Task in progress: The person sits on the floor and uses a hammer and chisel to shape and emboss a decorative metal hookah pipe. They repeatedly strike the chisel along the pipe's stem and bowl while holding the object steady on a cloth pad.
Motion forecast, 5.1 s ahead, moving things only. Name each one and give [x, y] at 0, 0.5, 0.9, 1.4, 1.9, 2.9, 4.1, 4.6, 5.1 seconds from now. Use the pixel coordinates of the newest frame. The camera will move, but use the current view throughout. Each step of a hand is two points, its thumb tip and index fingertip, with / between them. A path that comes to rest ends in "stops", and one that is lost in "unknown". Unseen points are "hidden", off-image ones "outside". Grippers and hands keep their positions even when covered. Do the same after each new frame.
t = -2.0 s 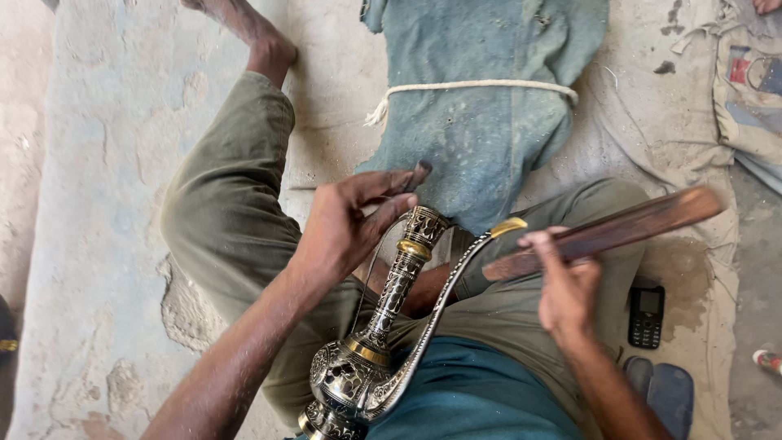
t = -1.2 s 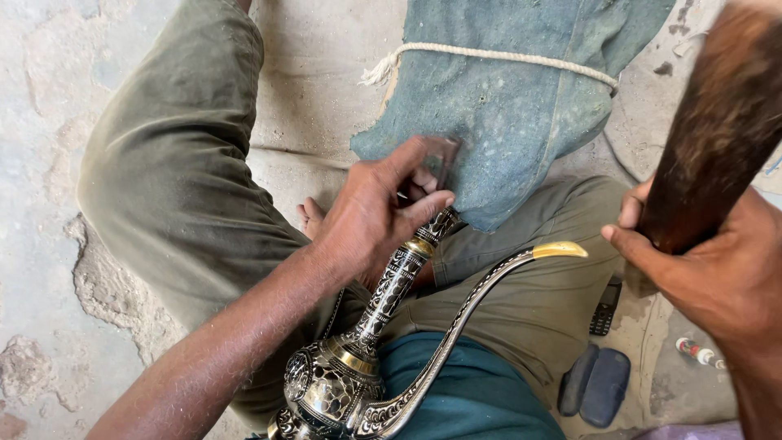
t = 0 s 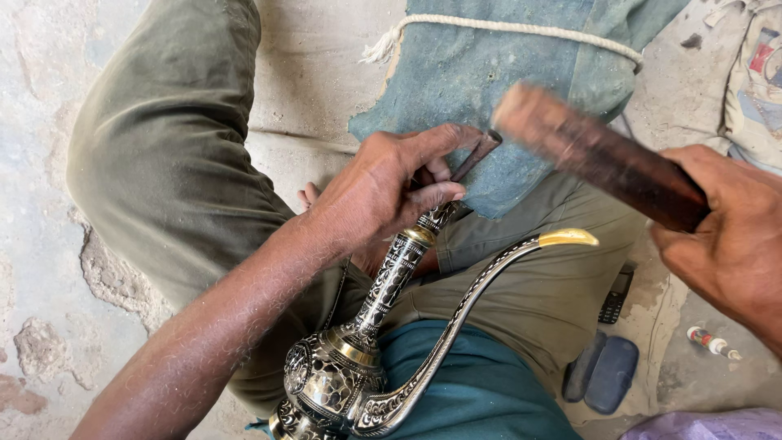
wooden mallet stick: [617, 165] [673, 134] [676, 138] [604, 191] [688, 149] [698, 140] [684, 205] [692, 248] [708, 264]
small metal chisel: [474, 158] [477, 166] [479, 169] [479, 175] [479, 175] [482, 158] [493, 197] [497, 142] [431, 143]
engraved metal hookah vessel with spout: [363, 330] [362, 340] [362, 343] [360, 343] [356, 343] [355, 343] [353, 347] [351, 344] [357, 333]
left hand: [461, 194]/[479, 133] [464, 201]/[486, 141] [466, 207]/[492, 143] [464, 210]/[493, 149] [465, 205]/[496, 149] [475, 196]/[496, 134] [472, 226]/[436, 209] [479, 191]/[493, 146] [435, 186]/[434, 137]
right hand: [655, 218]/[639, 179] [628, 200]/[646, 168] [620, 218]/[638, 199] [647, 228]/[642, 201] [627, 218]/[645, 182] [648, 215]/[661, 178] [616, 265]/[631, 232] [618, 258]/[645, 238] [697, 283]/[700, 234]

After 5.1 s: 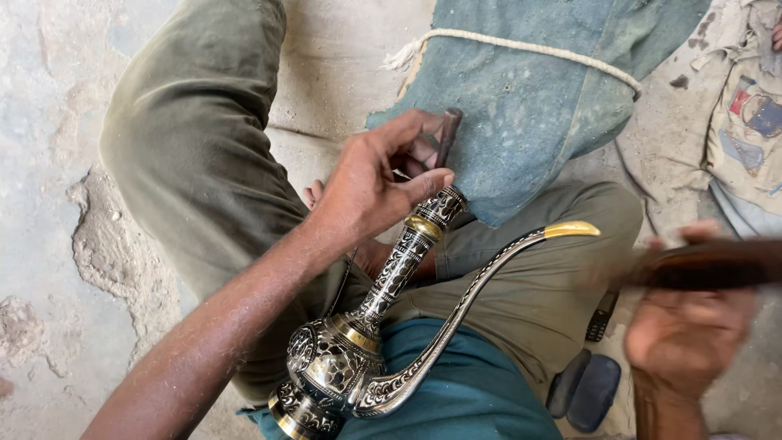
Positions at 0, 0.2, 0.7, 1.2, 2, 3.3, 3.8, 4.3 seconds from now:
wooden mallet stick: [696, 266] [682, 240] [737, 191] [631, 78] [609, 150] [621, 158] [684, 146] [712, 142]
small metal chisel: [446, 141] [443, 144] [449, 140] [449, 139] [458, 149] [468, 156] [472, 157] [471, 150]
left hand: [447, 181]/[449, 135] [447, 184]/[447, 133] [451, 178]/[449, 125] [453, 179]/[451, 122] [457, 188]/[460, 128] [459, 191]/[476, 140] [465, 192]/[482, 136] [462, 189]/[479, 134]
right hand: [686, 283]/[689, 239] [641, 279]/[609, 233] [670, 200]/[726, 100] [627, 154]/[627, 63] [634, 207]/[624, 143] [617, 224]/[626, 173] [625, 234]/[643, 232] [641, 203]/[649, 198]

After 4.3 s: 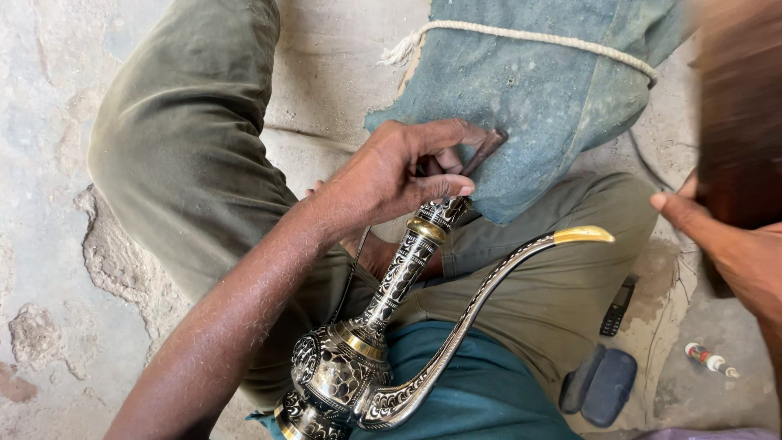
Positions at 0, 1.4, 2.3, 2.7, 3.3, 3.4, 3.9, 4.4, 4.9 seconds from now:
wooden mallet stick: [743, 141] [572, 200] [636, 186] [633, 160] [599, 180] [630, 143] [584, 187] [577, 182] [615, 168]
small metal chisel: [481, 154] [299, 242] [455, 153] [465, 154] [467, 161] [466, 160] [480, 165] stops
engraved metal hookah vessel with spout: [369, 326] [382, 344] [367, 329] [374, 327] [378, 332] [378, 334] [383, 333] [383, 335] [377, 336]
left hand: [472, 194]/[491, 137] [313, 253]/[304, 222] [454, 184]/[454, 149] [464, 193]/[468, 150] [463, 193]/[473, 144] [462, 196]/[471, 147] [472, 196]/[485, 148] [474, 197]/[488, 151] [473, 200]/[484, 158]
right hand: [663, 205]/[671, 199] [479, 255]/[496, 232] [578, 268]/[592, 236] [641, 232]/[655, 185] [653, 239]/[640, 186] [650, 217]/[660, 186] [632, 254]/[629, 213] [630, 240]/[623, 202] [612, 231]/[629, 202]

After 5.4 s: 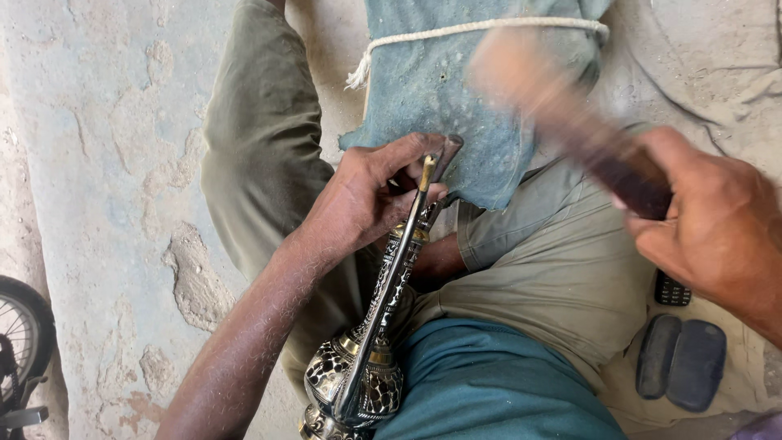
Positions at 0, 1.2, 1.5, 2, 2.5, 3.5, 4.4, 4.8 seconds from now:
wooden mallet stick: [593, 141] [635, 175] [591, 200] [665, 174] [718, 211] [716, 89] [725, 134] [649, 149]
small metal chisel: [445, 159] [459, 172] [457, 170] [461, 171] [463, 169] [446, 150] [436, 153] [446, 158]
left hand: [445, 191]/[450, 145] [455, 209]/[472, 158] [455, 205]/[470, 157] [455, 209]/[474, 160] [454, 207]/[473, 156] [429, 182]/[450, 134] [430, 185]/[445, 135] [429, 193]/[450, 141]
right hand: [633, 215]/[630, 180] [600, 260]/[614, 220] [616, 277]/[633, 234] [598, 228]/[629, 197] [612, 233]/[644, 243] [670, 159]/[710, 180] [626, 225]/[650, 194] [615, 240]/[638, 200]

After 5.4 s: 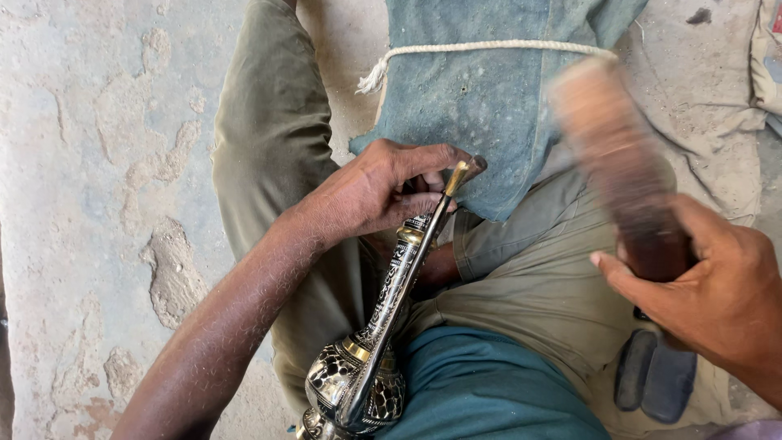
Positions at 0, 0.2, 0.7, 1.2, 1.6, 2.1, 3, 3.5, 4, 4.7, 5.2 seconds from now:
wooden mallet stick: [629, 196] [613, 205] [661, 198] [670, 199] [730, 203] [643, 208] [667, 211] [645, 114] [601, 114] [620, 115] [589, 138]
small metal chisel: [467, 175] [466, 177] [470, 177] [468, 180] [468, 177] [461, 174] [430, 147] [430, 152] [440, 149] [444, 154] [448, 150]
left hand: [445, 211]/[475, 161] [446, 210]/[474, 163] [445, 208]/[479, 162] [447, 207]/[476, 165] [439, 209]/[459, 178] [444, 203]/[454, 175] [444, 181]/[433, 152] [446, 178]/[424, 152] [451, 177]/[438, 139] [450, 180]/[448, 142] [448, 181]/[449, 143]
right hand: [604, 258]/[631, 233] [600, 270]/[636, 241] [608, 257]/[633, 224] [621, 258]/[641, 237] [615, 254]/[635, 250] [602, 269]/[642, 240] [620, 250]/[638, 205] [646, 207]/[672, 150] [663, 172]/[665, 121] [641, 185]/[663, 139] [651, 215]/[645, 167]

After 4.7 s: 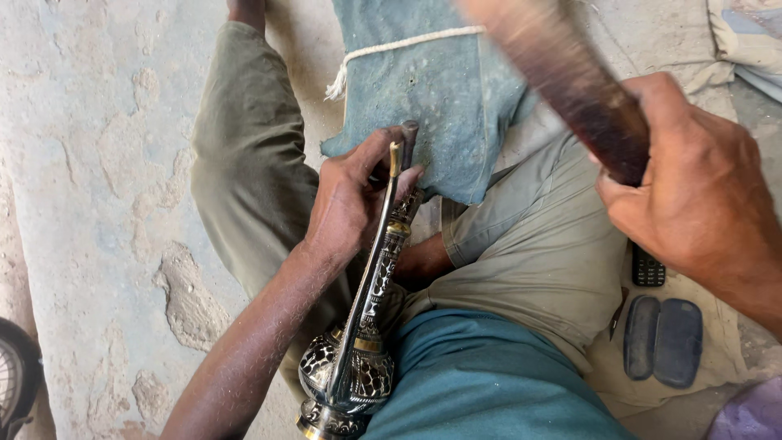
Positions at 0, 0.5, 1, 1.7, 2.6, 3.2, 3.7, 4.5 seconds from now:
wooden mallet stick: [574, 86] [557, 113] [543, 130] [547, 120] [701, 180] [569, 180] [592, 153] [606, 164]
small metal chisel: [408, 147] [411, 143] [413, 144] [416, 146] [422, 138] [419, 152] [423, 152] [429, 154]
engraved metal hookah vessel with spout: [363, 323] [361, 322] [362, 322] [362, 323] [357, 328] [346, 333] [350, 331] [354, 331]
left hand: [418, 172]/[411, 135] [415, 173]/[411, 135] [420, 174]/[416, 133] [424, 176]/[421, 133] [411, 179]/[425, 123] [414, 190]/[431, 133] [413, 194]/[431, 144] [416, 192]/[433, 145]
right hand: [606, 154]/[621, 104] [630, 184]/[617, 135] [629, 185]/[603, 131] [623, 178]/[611, 135] [667, 152]/[711, 73] [572, 252]/[607, 212] [557, 241]/[585, 195] [580, 256]/[597, 218]

